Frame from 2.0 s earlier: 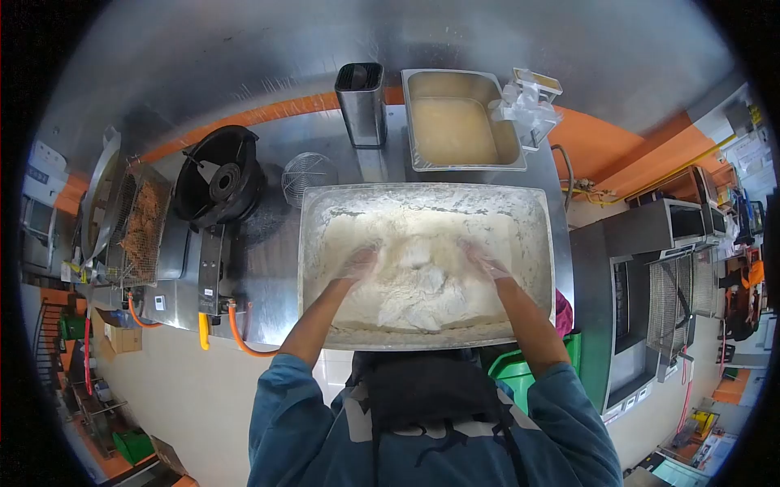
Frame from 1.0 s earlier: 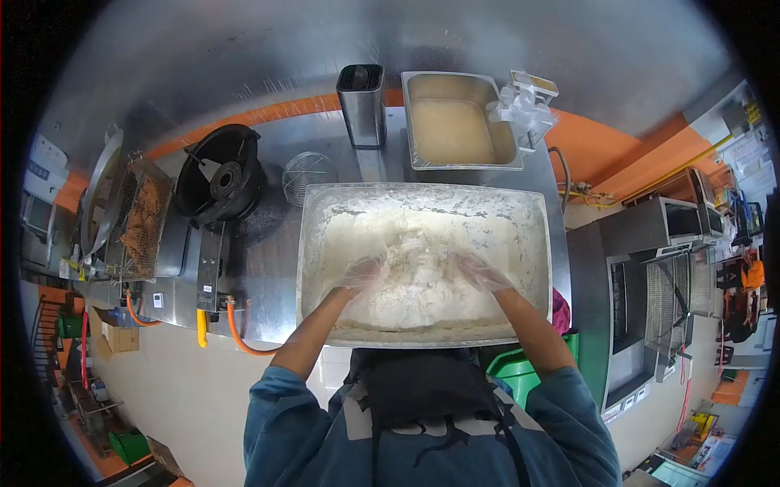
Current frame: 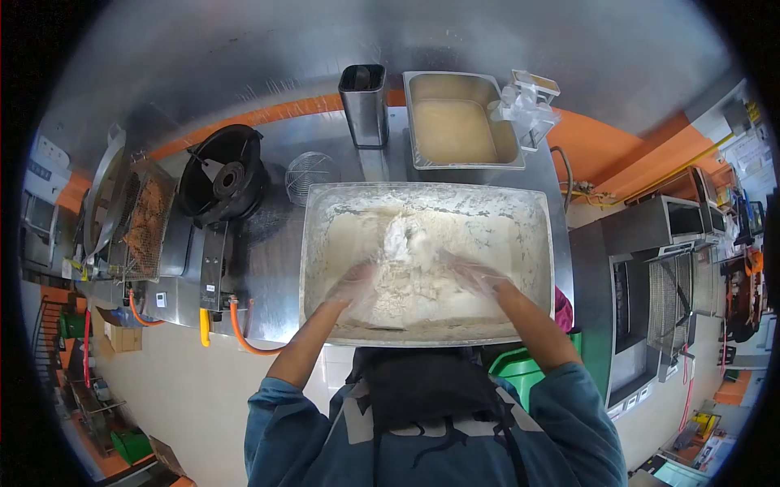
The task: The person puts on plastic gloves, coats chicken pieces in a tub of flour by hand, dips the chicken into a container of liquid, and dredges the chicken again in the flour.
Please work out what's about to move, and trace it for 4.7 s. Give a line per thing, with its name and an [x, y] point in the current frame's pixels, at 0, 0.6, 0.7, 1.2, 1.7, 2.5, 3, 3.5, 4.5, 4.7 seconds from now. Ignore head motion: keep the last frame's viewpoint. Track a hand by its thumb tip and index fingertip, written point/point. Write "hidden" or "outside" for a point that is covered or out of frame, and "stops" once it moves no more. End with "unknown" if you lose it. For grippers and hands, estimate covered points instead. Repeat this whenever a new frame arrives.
flour-coated chicken pieces: [407, 265] [397, 266] [394, 272] [399, 270] [402, 260] [396, 273] [397, 274] [418, 275] [423, 263] [411, 260]
left hand: [379, 269]/[380, 262] [352, 274]/[352, 260] [358, 282]/[356, 272] [360, 277]/[374, 283] [376, 268]/[376, 266] [378, 284]/[384, 288] [386, 282]/[391, 284] [409, 264]/[421, 249] [427, 228]/[440, 221] [405, 236]/[415, 230]
right hand: [441, 267]/[431, 257] [447, 287]/[438, 274] [429, 295]/[421, 281] [428, 276]/[419, 266] [427, 273]/[418, 263] [408, 296]/[403, 280] [414, 281]/[411, 274] [446, 302]/[438, 293] [428, 309]/[423, 303] [457, 289]/[447, 283]

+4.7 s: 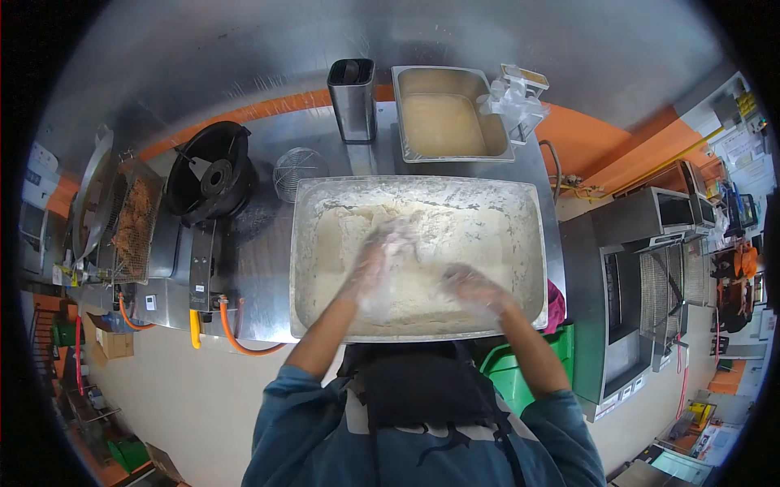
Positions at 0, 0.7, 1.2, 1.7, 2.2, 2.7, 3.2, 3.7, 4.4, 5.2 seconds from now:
flour-coated chicken pieces: [402, 253] [393, 252] [393, 249] [403, 250] [402, 263] [399, 251] [400, 251] [409, 268] [404, 269] [404, 259]
left hand: [397, 228]/[406, 223] [385, 320]/[385, 322] [350, 264]/[355, 262] [371, 266]/[376, 252] [364, 255]/[367, 261] [344, 246]/[344, 237] [359, 226]/[361, 220] [373, 234]/[376, 227] [380, 234]/[394, 242] [373, 216]/[380, 219]
right hand: [450, 282]/[440, 276] [431, 320]/[431, 316] [456, 257]/[451, 244] [435, 238]/[425, 238] [433, 263]/[428, 250] [463, 225]/[453, 223] [431, 217]/[425, 211] [437, 256]/[427, 235] [425, 253]/[416, 248] [426, 219]/[416, 214]

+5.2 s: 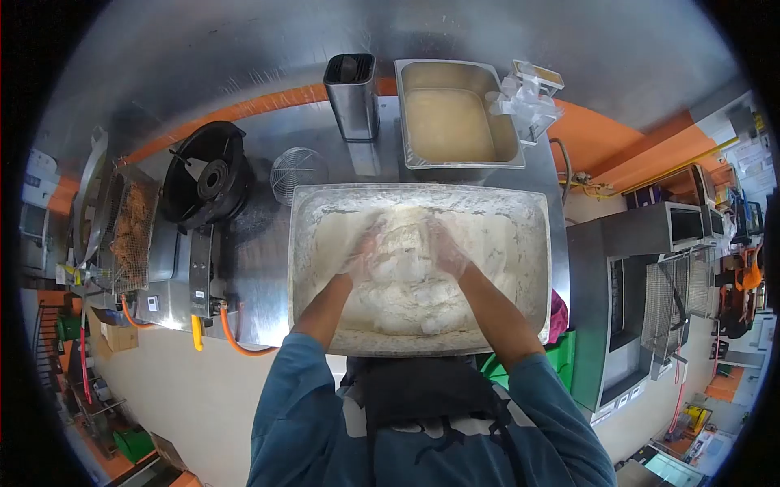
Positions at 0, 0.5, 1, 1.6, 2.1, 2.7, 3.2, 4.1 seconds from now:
flour-coated chicken pieces: [405, 268] [409, 277] [411, 294] [408, 284] [413, 258] [406, 256] [420, 277] [412, 282]
left hand: [372, 225]/[381, 225] [381, 254]/[386, 257] [377, 278]/[376, 273] [371, 276]/[374, 270] [364, 243]/[367, 233] [376, 232]/[374, 225] [381, 231]/[380, 229] [380, 265]/[381, 265]
right hand: [429, 229]/[418, 222] [440, 260]/[432, 250] [444, 273]/[436, 264] [444, 286]/[440, 273] [461, 241]/[457, 238] [429, 226]/[424, 223] [449, 228]/[443, 220] [453, 259]/[442, 252]

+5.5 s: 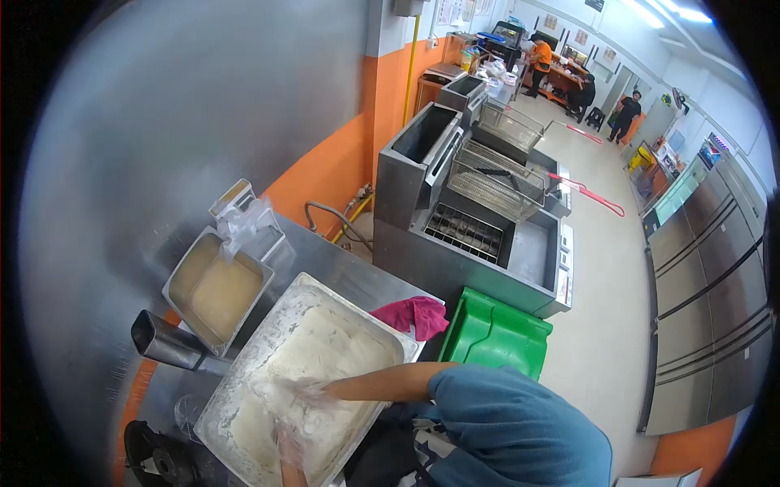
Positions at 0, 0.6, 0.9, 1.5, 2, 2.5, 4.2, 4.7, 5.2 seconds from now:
flour-coated chicken pieces: [299, 408] [289, 404] [288, 407] [299, 411] [311, 418] [294, 410] [283, 416] [289, 402] [277, 406]
left hand: [278, 425]/[286, 419] [264, 415]/[264, 405] [273, 413]/[263, 399] [269, 426]/[277, 419] [285, 436]/[292, 428] [271, 416]/[279, 407] [294, 456]/[287, 450] [330, 444]/[334, 443] [289, 424]/[291, 418]
right hand: [288, 389]/[288, 392] [271, 374]/[264, 375] [274, 372]/[266, 369] [293, 378]/[287, 377] [317, 396]/[305, 391] [277, 391]/[284, 393] [319, 398]/[313, 398] [345, 422]/[344, 421] [280, 392]/[276, 397]

